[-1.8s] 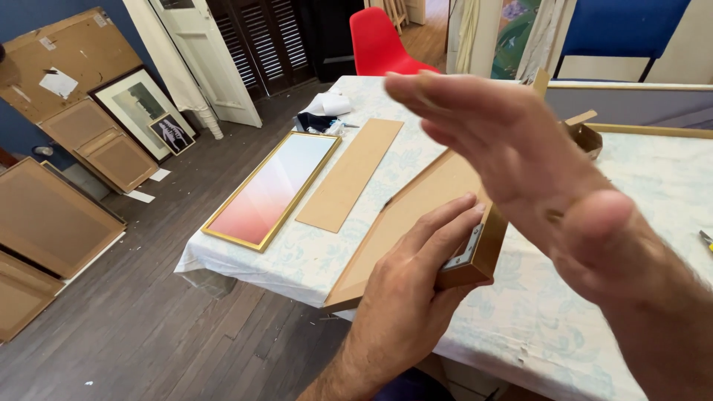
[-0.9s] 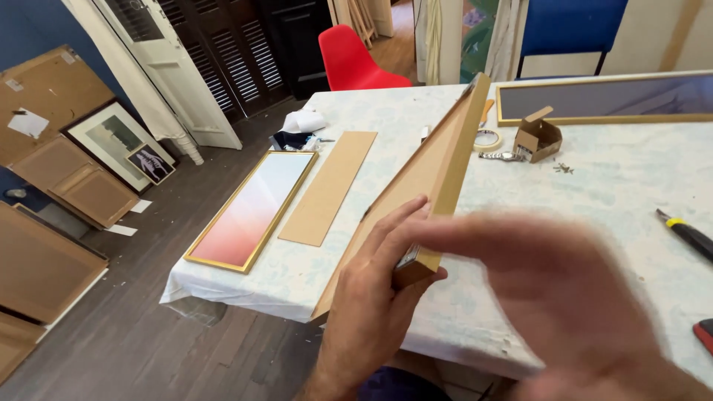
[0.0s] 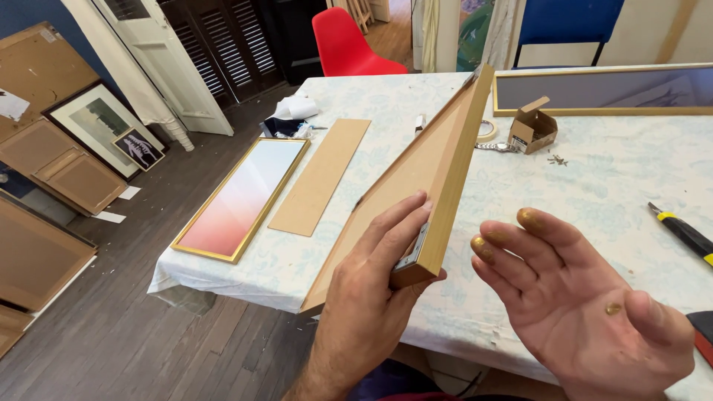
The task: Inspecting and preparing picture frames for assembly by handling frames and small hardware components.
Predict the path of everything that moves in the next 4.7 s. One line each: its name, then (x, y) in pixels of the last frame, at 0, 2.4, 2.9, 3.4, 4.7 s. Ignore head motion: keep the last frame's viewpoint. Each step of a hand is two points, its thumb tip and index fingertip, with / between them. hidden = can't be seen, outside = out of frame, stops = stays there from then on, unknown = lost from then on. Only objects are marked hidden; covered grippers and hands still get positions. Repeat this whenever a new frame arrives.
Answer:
right hand: (632, 302)/(525, 214) outside outside outside (497, 353)/(530, 262)

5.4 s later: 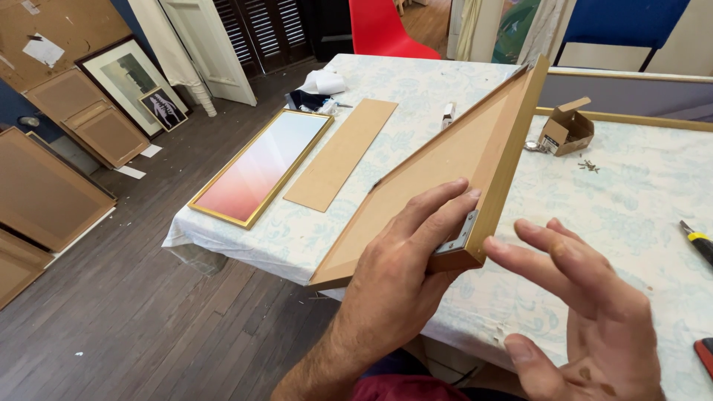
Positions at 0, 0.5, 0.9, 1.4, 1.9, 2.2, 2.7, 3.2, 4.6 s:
right hand: (507, 338)/(555, 256) (504, 343)/(547, 264) (498, 339)/(535, 262) (498, 337)/(536, 260) (499, 332)/(536, 256) (510, 337)/(561, 249) (500, 332)/(568, 256) (527, 331)/(607, 256) (542, 344)/(640, 281)

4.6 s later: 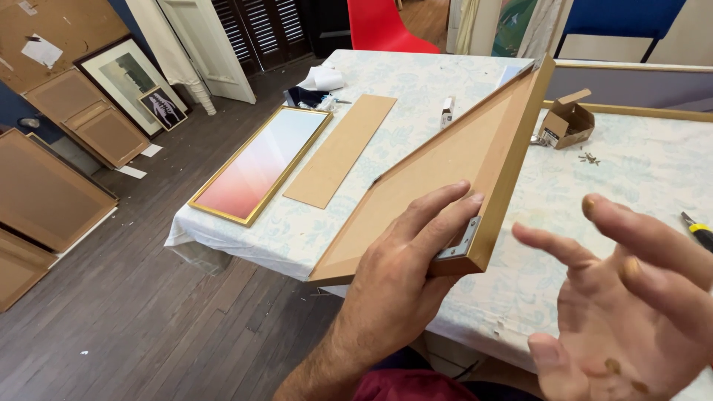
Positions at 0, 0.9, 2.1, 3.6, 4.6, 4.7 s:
right hand: (541, 336)/(638, 271) (517, 334)/(605, 294) (515, 347)/(613, 230) (612, 383)/(652, 221) (495, 367)/(592, 243) (496, 373)/(605, 246)

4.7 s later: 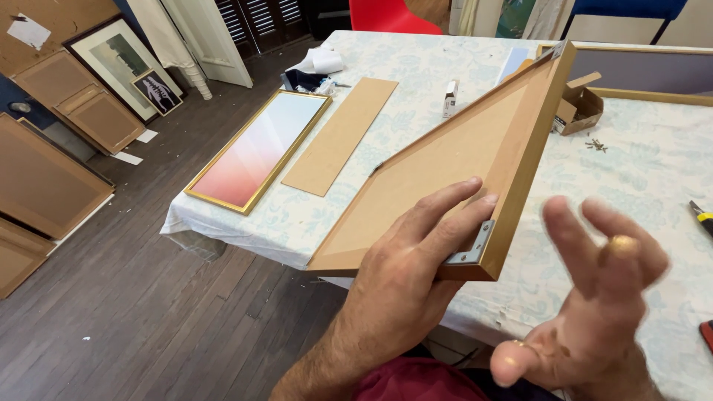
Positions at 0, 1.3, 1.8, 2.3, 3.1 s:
gold picture frame with pink print and brown backing: (448, 165) (448, 166) (448, 167) (445, 152) (463, 95)
left hand: (483, 266)/(488, 200) (471, 261)/(488, 203) (470, 264)/(485, 204) (453, 247)/(462, 172) (456, 176)/(442, 105)
right hand: (499, 372)/(624, 242) (483, 393)/(529, 248) unknown

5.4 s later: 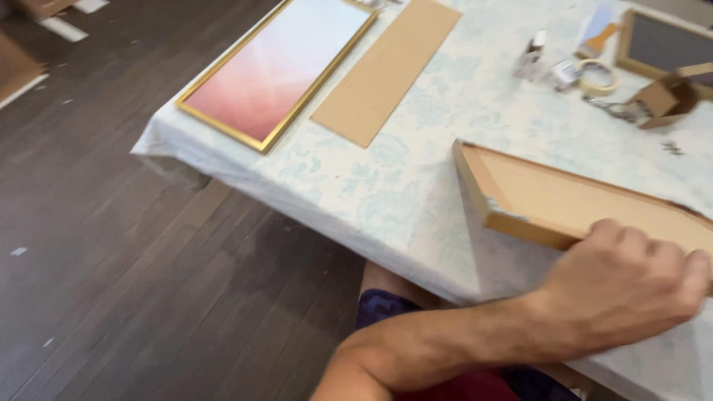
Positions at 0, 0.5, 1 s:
gold picture frame with pink print and brown backing: (596, 209) (637, 149) (665, 109)
left hand: (680, 272)/(672, 284) outside outside

